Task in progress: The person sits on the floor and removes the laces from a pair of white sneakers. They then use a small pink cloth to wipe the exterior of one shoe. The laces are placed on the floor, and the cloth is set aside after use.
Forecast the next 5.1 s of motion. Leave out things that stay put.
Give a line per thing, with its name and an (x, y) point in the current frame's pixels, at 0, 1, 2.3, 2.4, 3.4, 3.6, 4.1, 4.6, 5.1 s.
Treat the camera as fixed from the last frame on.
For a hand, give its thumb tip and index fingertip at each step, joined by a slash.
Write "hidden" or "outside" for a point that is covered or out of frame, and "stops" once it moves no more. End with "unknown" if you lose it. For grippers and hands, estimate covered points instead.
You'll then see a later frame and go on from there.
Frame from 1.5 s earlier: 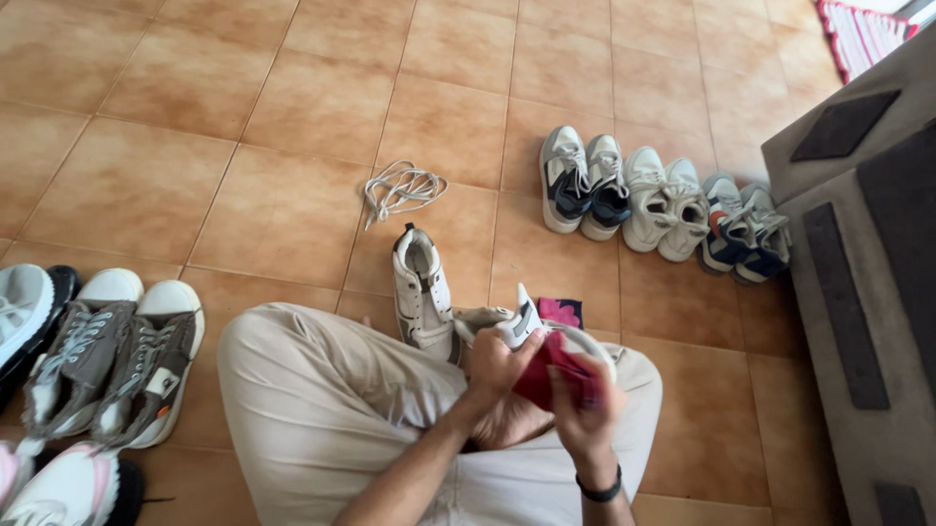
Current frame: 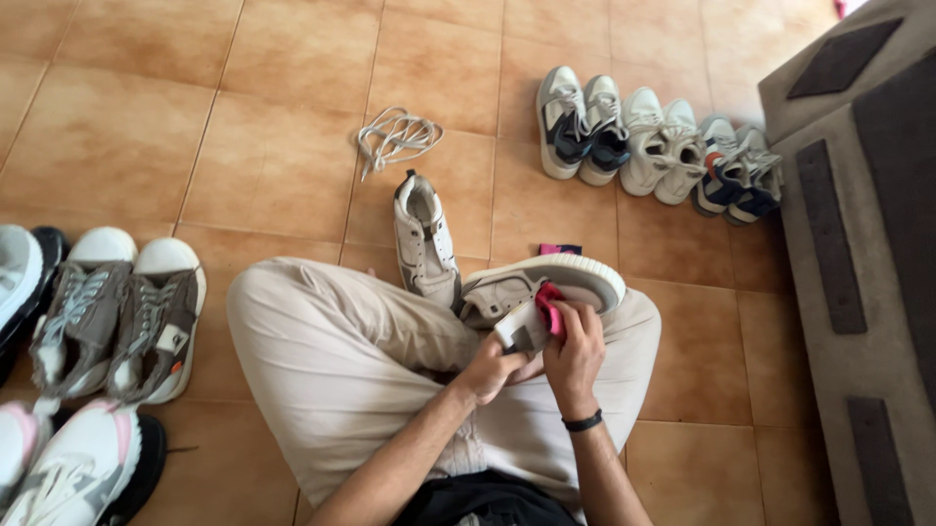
white and grey unlaced sneaker: (538, 289) (533, 289) (533, 285) (530, 285) (528, 290) (524, 290) (525, 286) (528, 255) (488, 239)
pink and orange cloth: (550, 308) (523, 326) (518, 345) (500, 380) (561, 302) (594, 279) (591, 269) (600, 211) (527, 240)
left hand: (531, 355)/(537, 332) (523, 367)/(530, 338) (508, 348)/(516, 321) (502, 325)/(512, 314) (507, 348)/(510, 315) (506, 345)/(504, 315) (482, 331)/(496, 296) (501, 252)/(502, 241) (481, 238)/(469, 213)
right hand: (561, 330)/(554, 300) (530, 331)/(523, 322) (521, 350)/(521, 339) (516, 380)/(505, 365) (574, 314)/(564, 290) (605, 273)/(612, 267) (603, 257)/(604, 258) (617, 206)/(622, 201) (512, 236)/(532, 213)

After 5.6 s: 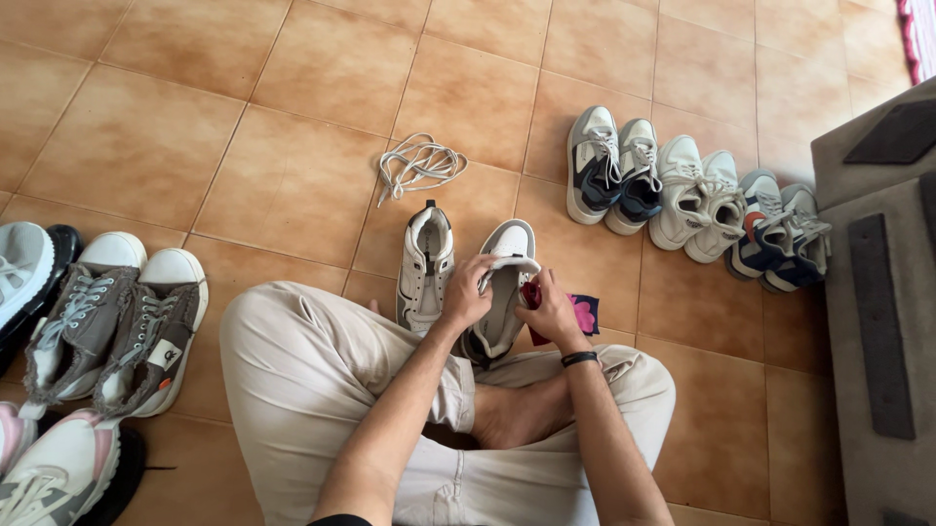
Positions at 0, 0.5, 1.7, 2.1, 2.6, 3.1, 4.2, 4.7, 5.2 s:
pink and orange cloth: (532, 300) (534, 298) (527, 313) (524, 317) (524, 319) (531, 314) (540, 318) (532, 315) (529, 362)
left hand: (485, 286)/(495, 262) (485, 289)/(496, 258) (490, 312)/(494, 286) (489, 311)/(493, 290) (491, 314)/(493, 294) (493, 314)/(483, 282) (500, 307)/(491, 281) (500, 308)/(495, 299) (507, 345)/(513, 339)
right hand: (517, 309)/(533, 277) (523, 308)/(520, 277) (517, 316)/(516, 297) (518, 316)/(516, 306) (520, 313)/(515, 303) (514, 316)/(526, 299) (518, 318)/(542, 309) (521, 312)/(533, 309) (539, 358)/(550, 322)

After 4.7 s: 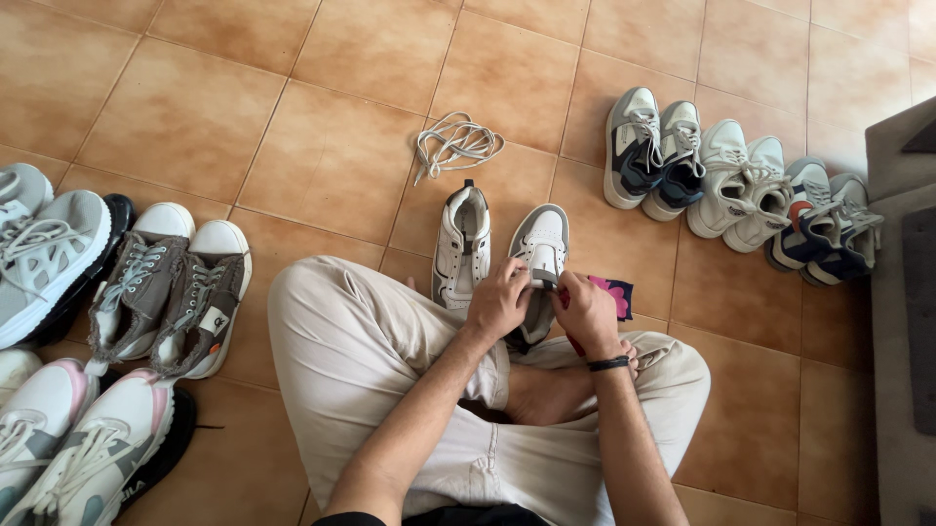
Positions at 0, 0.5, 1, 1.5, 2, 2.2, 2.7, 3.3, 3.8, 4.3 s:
pink and orange cloth: (563, 298) (561, 344) (571, 364) (573, 383) (567, 369) (575, 370) (571, 374) (571, 369) (552, 374) (611, 389)
left hand: (530, 290)/(526, 281) (539, 327)/(544, 321) (559, 353)/(551, 340) (574, 369)/(562, 358) (557, 364)/(541, 357) (559, 382)/(553, 347) (553, 360)/(549, 352) (561, 381)/(548, 351) (541, 375)/(553, 345) (553, 390)/(579, 370)
right hand: (552, 295)/(564, 293) (571, 340)/(584, 305) (624, 342)/(612, 344) (622, 351)/(601, 356) (610, 358)/(599, 352) (611, 350)/(600, 346) (604, 343)/(595, 341) (568, 369)/(583, 339) (580, 358)/(577, 336) (544, 398)/(534, 354)

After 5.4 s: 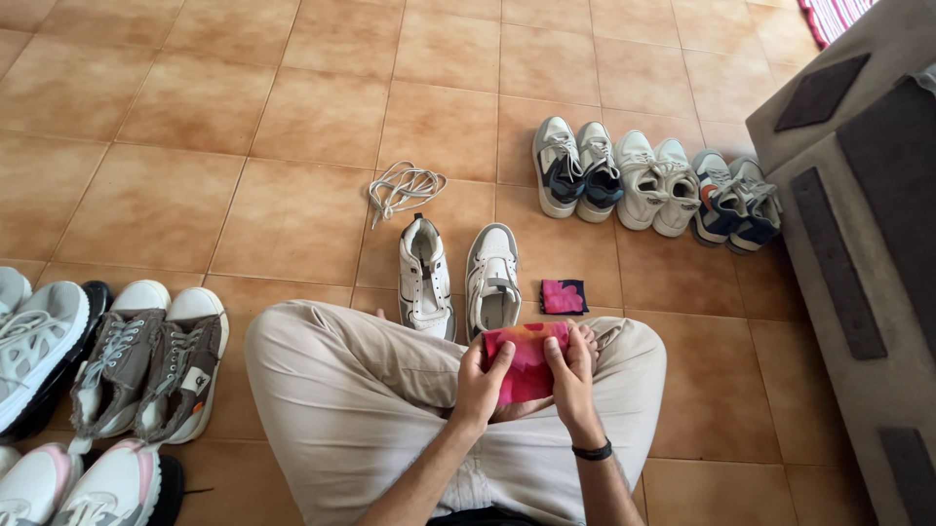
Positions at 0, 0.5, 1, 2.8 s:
pink and orange cloth: (525, 361) (535, 365) (537, 375) (508, 267)
left hand: (509, 344)/(511, 341) (529, 370)/(524, 345) (542, 379)/(546, 360) (506, 262)/(510, 246)
right hand: (550, 340)/(553, 321) (564, 338)/(552, 329) (567, 346)/(557, 333) (632, 245)/(622, 237)

